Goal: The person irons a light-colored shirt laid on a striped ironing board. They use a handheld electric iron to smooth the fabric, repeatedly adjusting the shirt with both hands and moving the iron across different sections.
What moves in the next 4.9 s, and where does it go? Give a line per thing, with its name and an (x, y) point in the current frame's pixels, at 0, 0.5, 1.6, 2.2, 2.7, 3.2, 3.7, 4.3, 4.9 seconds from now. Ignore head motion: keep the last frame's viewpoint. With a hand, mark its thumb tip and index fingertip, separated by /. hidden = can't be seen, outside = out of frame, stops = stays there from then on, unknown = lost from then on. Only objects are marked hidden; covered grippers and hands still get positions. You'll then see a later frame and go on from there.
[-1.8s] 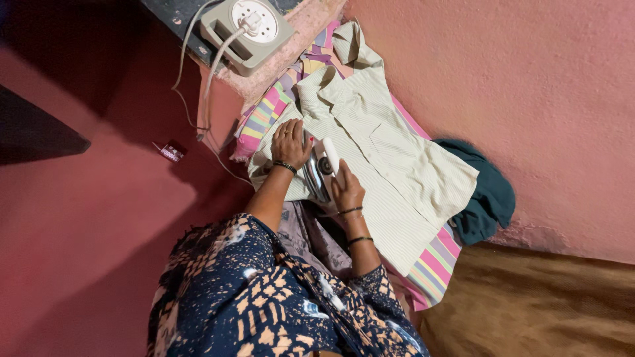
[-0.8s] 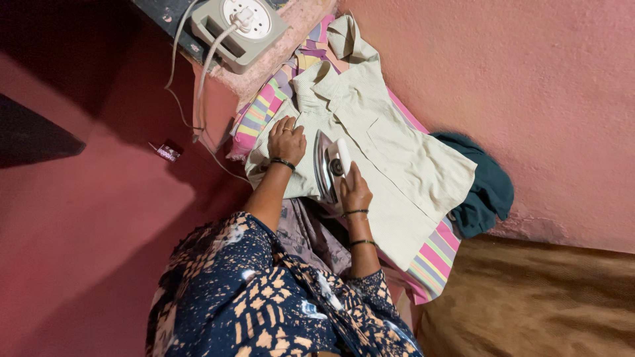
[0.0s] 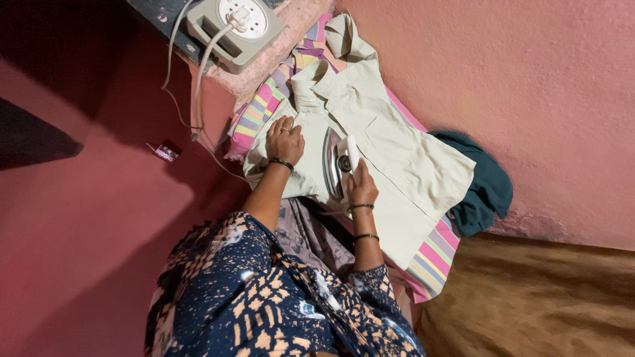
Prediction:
white-handled electric iron: (340, 166) (344, 151) (345, 162) (344, 188) (329, 154) (340, 176) (377, 208) (413, 236) (416, 241)
right hand: (350, 176)/(362, 159) (353, 160)/(365, 143) (355, 174)/(365, 155) (357, 198)/(364, 179) (341, 165)/(349, 146) (353, 186)/(360, 167) (388, 219)/(400, 203) (419, 243)/(435, 232) (419, 248)/(438, 242)

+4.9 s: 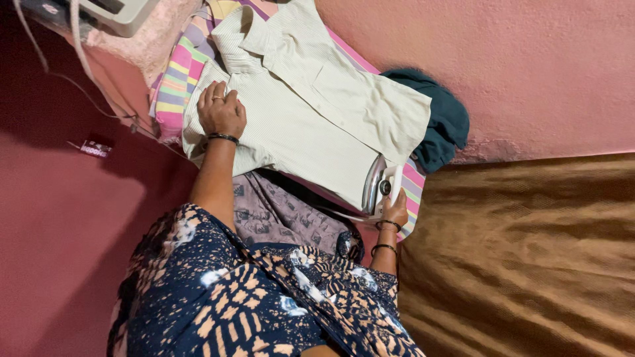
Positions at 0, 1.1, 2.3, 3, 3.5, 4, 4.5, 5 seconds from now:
white-handled electric iron: (382, 188) (388, 191) (386, 200) (325, 156) (291, 139) (276, 124) (279, 113) (275, 130)
right hand: (386, 195)/(403, 185) (393, 197)/(409, 190) (392, 205)/(407, 194) (340, 164)/(347, 146) (309, 145)/(309, 126) (294, 132)/(295, 111) (295, 123)/(298, 100) (295, 138)/(293, 116)

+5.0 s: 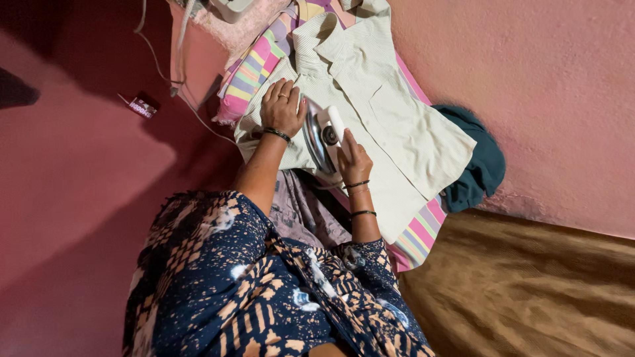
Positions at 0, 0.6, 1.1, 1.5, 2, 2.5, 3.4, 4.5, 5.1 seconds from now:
white-handled electric iron: (325, 138) (351, 136) (345, 125) (340, 121) (328, 131) (322, 136) (316, 122) (339, 163) (348, 181)
right hand: (341, 149)/(347, 129) (361, 148)/(374, 129) (354, 137)/(366, 117) (352, 133)/(363, 113) (342, 143)/(349, 122) (337, 146)/(343, 126) (330, 133)/(336, 111) (353, 175)/(361, 155) (360, 193)/(370, 175)

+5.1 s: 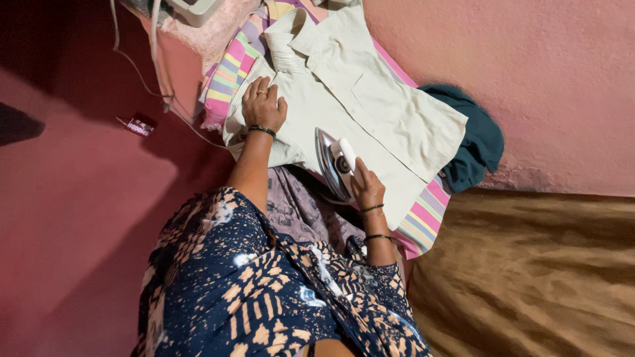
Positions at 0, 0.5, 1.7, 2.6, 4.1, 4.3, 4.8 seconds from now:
white-handled electric iron: (338, 167) (371, 180) (403, 196) (400, 193) (399, 192) (398, 192) (444, 217)
left hand: (280, 98)/(274, 87) (281, 98)/(275, 87) (280, 93)/(275, 83) (285, 91)/(280, 77) (315, 108)/(315, 103) (315, 129)/(317, 105) (318, 125)/(319, 103)
right hand: (352, 177)/(358, 158) (380, 193)/(393, 177) (405, 205)/(425, 192) (402, 202)/(419, 188) (395, 202)/(411, 193) (394, 202)/(410, 192) (442, 223)/(460, 223)

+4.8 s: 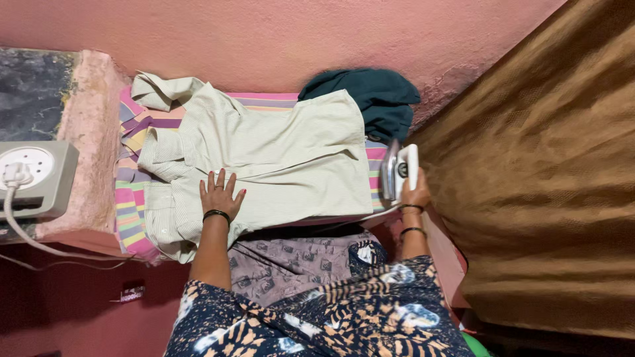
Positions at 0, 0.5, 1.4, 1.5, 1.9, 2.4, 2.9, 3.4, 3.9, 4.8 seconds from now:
light-colored button-up shirt: (263, 162) (263, 162) (262, 169) (263, 171) (261, 175) stops
left hand: (244, 191)/(233, 174) (243, 191)/(232, 174) (241, 192)/(232, 176) (241, 192)/(232, 176) (240, 192)/(230, 177) (199, 168)/(203, 159) (191, 165)/(192, 162) (184, 187)/(187, 182) (184, 205)/(186, 199) (183, 213)/(185, 205)
right hand: (407, 175)/(421, 162) (398, 170)/(413, 155) (361, 167)/(360, 169) (361, 174)/(360, 176) (354, 196)/(355, 197) (352, 195)/(352, 194) (354, 194)/(353, 191) (354, 197)/(355, 196) (355, 201)/(354, 199) (353, 202)/(353, 200)

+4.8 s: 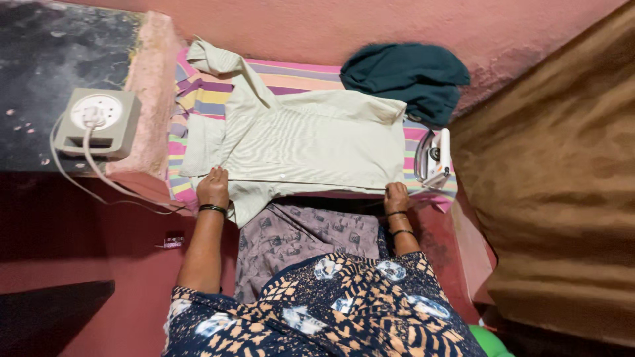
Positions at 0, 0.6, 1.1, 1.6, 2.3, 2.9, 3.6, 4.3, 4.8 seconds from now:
light-colored button-up shirt: (296, 150) (291, 145) (291, 145) (286, 139) (296, 146) stops
left hand: (222, 178)/(224, 171) (271, 161)/(253, 144) (262, 167)/(245, 150) (261, 164)/(245, 148) (262, 166)/(247, 149) (263, 167)/(249, 150) (280, 127)/(263, 112) (249, 121)/(225, 103) (274, 148)/(254, 127)
right hand: (385, 186)/(386, 183) (355, 162)/(361, 152) (361, 159)/(369, 146) (386, 103)/(392, 94) (345, 109)/(356, 92) (327, 165)/(335, 140) (322, 164)/(330, 145) stops

